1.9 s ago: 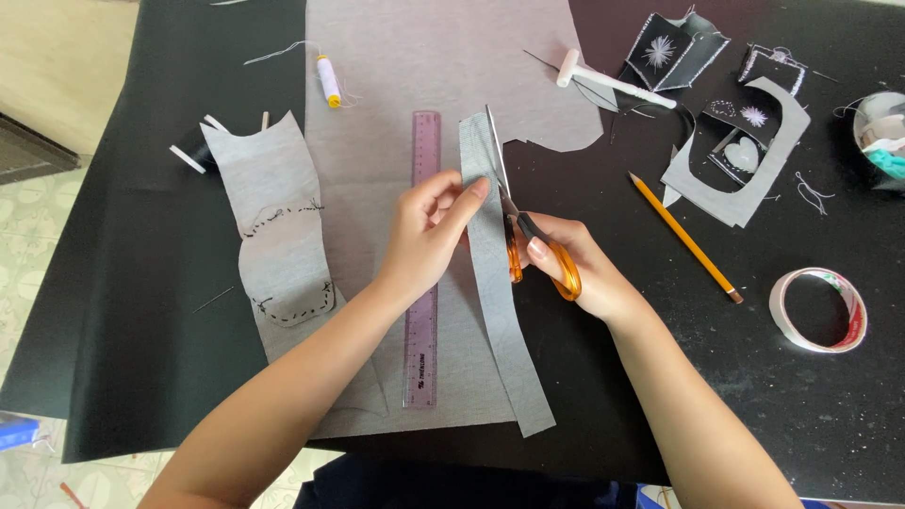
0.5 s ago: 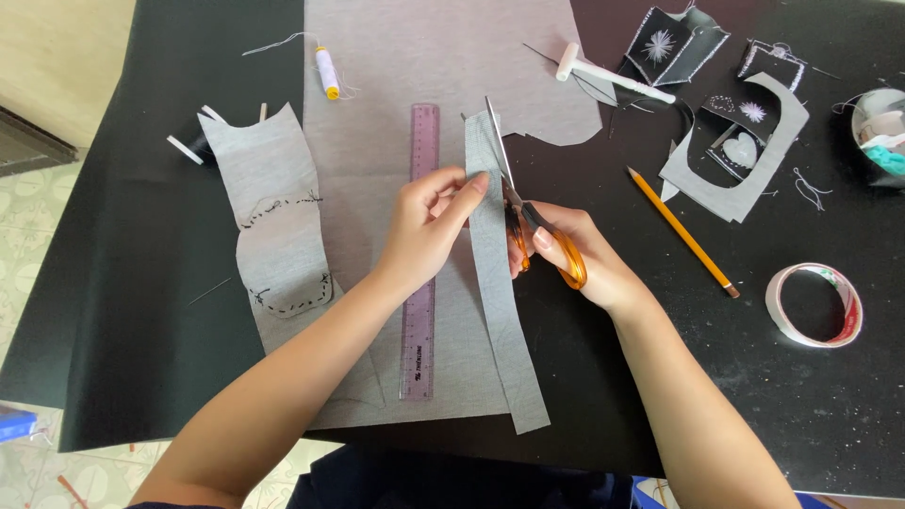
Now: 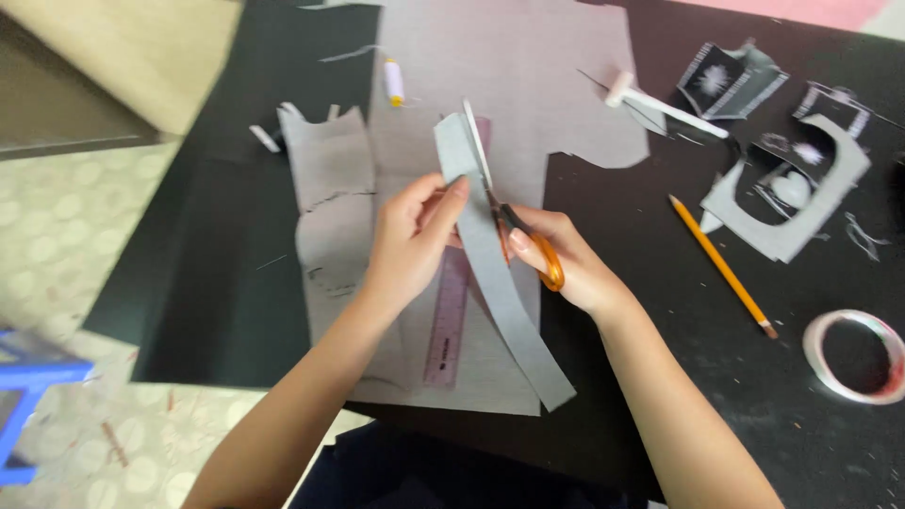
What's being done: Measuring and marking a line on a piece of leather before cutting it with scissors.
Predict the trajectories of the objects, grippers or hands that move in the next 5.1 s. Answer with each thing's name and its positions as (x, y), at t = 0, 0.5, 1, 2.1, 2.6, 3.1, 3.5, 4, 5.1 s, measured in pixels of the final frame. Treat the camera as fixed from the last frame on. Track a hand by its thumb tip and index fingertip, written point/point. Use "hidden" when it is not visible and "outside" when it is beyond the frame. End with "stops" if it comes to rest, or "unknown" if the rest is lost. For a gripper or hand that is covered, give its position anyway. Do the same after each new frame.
orange-handled scissors: (501, 212) (430, 252) (537, 199) (478, 244) (474, 266) (481, 235) (520, 199) (531, 190) (522, 197)
long gray leather strip: (492, 271) (424, 311) (468, 223) (434, 255) (429, 251) (435, 256) (470, 233) (474, 222) (485, 228)
left hand: (469, 187)/(473, 196) (386, 217)/(387, 248) (444, 129)/(445, 157) (427, 205)/(435, 232) (419, 210)/(413, 240) (424, 203)/(435, 227) (462, 167)/(472, 179) (481, 135)/(486, 142) (487, 154)/(493, 172)
right hand: (506, 230)/(505, 253) (433, 269)/(437, 293) (525, 221)/(508, 199) (475, 265)/(455, 236) (469, 288)/(453, 255) (478, 257)/(459, 232) (514, 216)/(495, 195) (524, 208)/(512, 192) (521, 210)/(502, 203)

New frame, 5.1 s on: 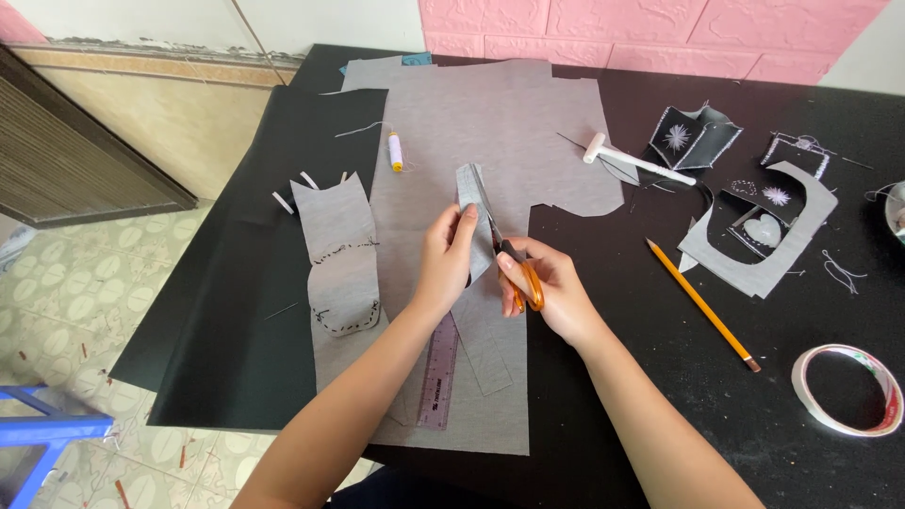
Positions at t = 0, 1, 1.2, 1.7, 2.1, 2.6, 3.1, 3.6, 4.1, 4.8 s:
left hand: (472, 210)/(479, 225) (469, 208)/(476, 218) (473, 203)/(480, 213) (479, 201)/(487, 209) (475, 201)/(482, 208) (471, 203)/(477, 211) (473, 199)/(478, 199) (469, 193)/(480, 197) (454, 191)/(461, 204) (454, 194)/(461, 202)

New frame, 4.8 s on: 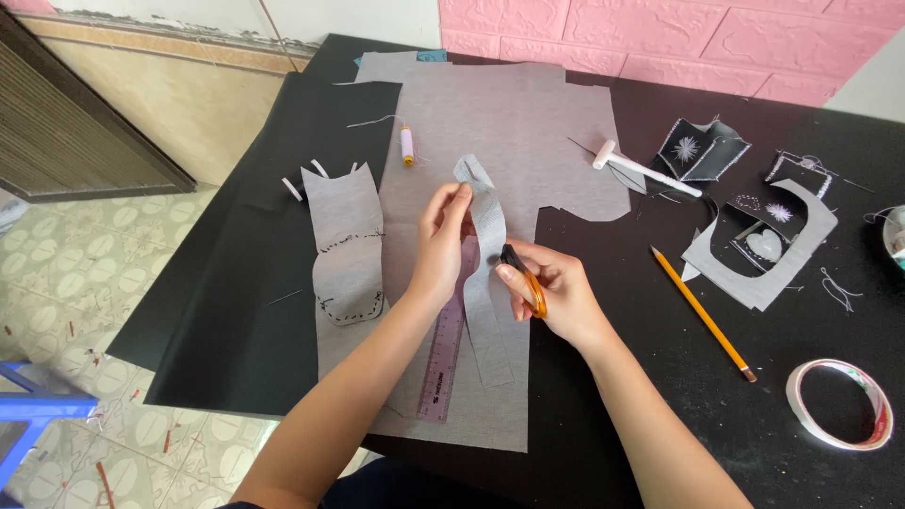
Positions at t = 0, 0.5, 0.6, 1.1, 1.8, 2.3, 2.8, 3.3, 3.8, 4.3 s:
orange-handled scissors: (509, 253) (516, 247) (516, 247) (515, 246) (551, 223) (550, 228) (543, 231) (770, 202) (595, 261) (586, 264)
long gray leather strip: (485, 264) (493, 261) (493, 261) (493, 261) (476, 273) (466, 273) (478, 292) (571, 203) (486, 244) (518, 214)
left hand: (469, 190)/(474, 199) (485, 196)/(490, 206) (485, 197)/(491, 207) (485, 198)/(492, 208) (474, 191)/(467, 213) (487, 217)/(477, 234) (509, 255)/(491, 263) (531, 214)/(529, 202) (526, 151)/(524, 110) (523, 233)/(516, 223)
right hand: (502, 269)/(495, 239) (508, 262)/(499, 238) (508, 263)/(499, 238) (507, 263)/(499, 237) (541, 236)/(536, 213) (521, 252)/(537, 213) (521, 258)/(529, 217) (702, 213)/(742, 184) (578, 284)/(596, 261) (549, 283)/(559, 258)

